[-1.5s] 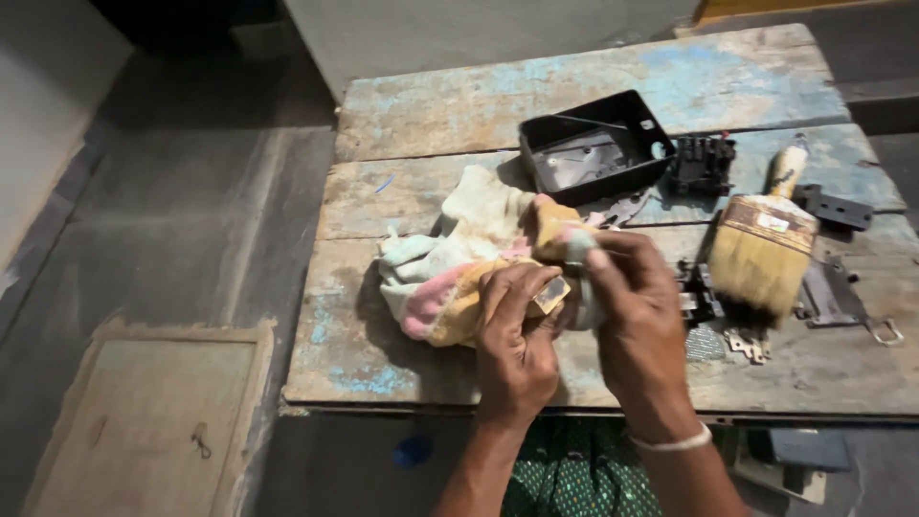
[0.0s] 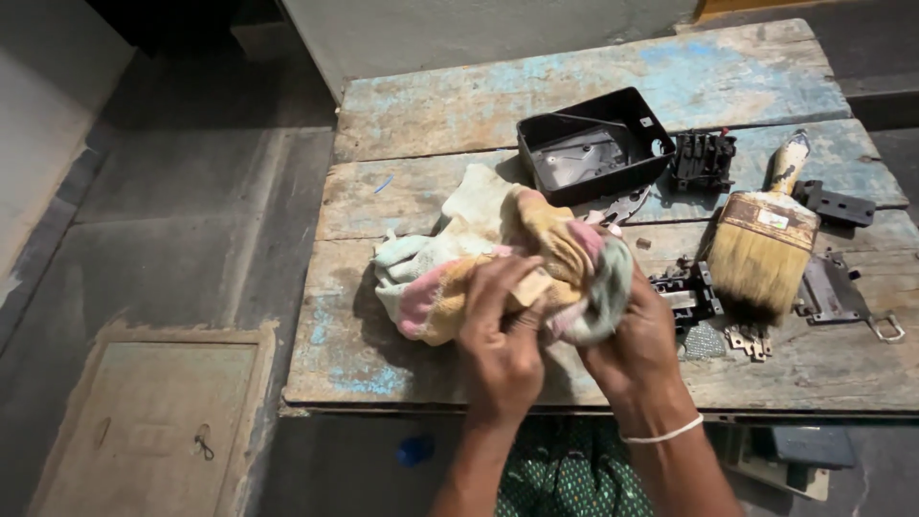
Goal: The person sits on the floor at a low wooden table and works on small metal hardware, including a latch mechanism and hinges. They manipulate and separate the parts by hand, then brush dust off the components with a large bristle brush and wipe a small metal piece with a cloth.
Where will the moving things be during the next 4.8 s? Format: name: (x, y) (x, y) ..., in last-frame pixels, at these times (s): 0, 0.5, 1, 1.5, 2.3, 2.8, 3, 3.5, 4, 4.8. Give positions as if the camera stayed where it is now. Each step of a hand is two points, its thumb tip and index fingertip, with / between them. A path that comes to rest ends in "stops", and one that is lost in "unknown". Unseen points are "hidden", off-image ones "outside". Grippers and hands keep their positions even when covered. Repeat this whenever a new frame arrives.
small brass-colored metal piece: (533, 287) (545, 284) (518, 278) (542, 287) (552, 295) (567, 300) (557, 294) (558, 301) (579, 308) (561, 288)
left hand: (538, 294)/(540, 263) (547, 296)/(548, 254) (527, 285)/(525, 251) (534, 300)/(551, 257) (533, 312)/(545, 281) (539, 316)/(573, 282) (534, 314)/(554, 280) (534, 312)/(556, 286) (548, 320)/(578, 291) (555, 299)/(576, 276)
right hand: (604, 256)/(576, 233) (608, 277)/(576, 254) (618, 275)/(581, 254) (654, 277)/(618, 254) (630, 265)/(604, 254) (604, 252)/(585, 254) (615, 274)/(593, 262) (574, 259)/(569, 257) (594, 259)/(589, 264) (616, 285)/(595, 262)

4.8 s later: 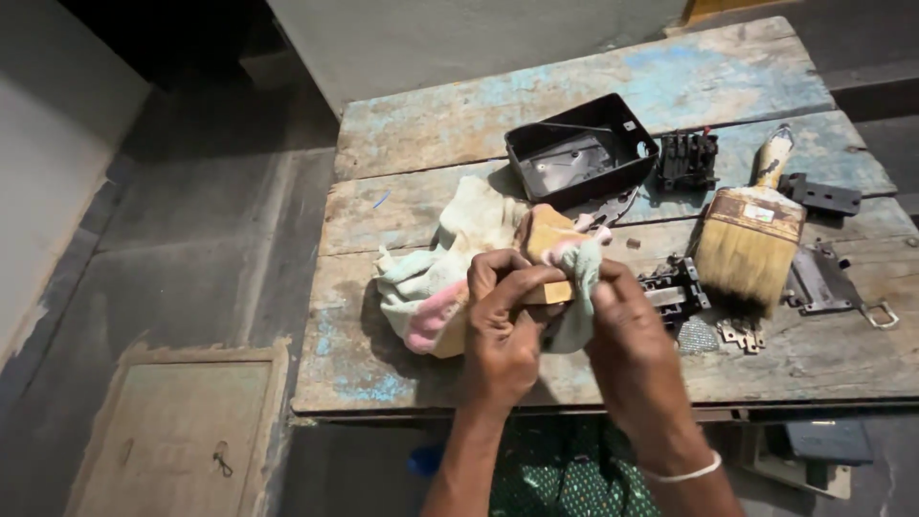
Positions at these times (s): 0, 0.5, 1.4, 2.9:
pastel multicolored cloth: (477, 251) (475, 260) (482, 259) (500, 257)
small brass-colored metal piece: (549, 293) (545, 281) (559, 310) (567, 313)
left hand: (544, 303)/(562, 280) (556, 323)/(526, 245) (550, 341)/(550, 259) (564, 340)/(551, 264)
right hand: (602, 287)/(582, 266) (579, 306)/(588, 292) (580, 297)/(571, 260) (619, 282)/(606, 272)

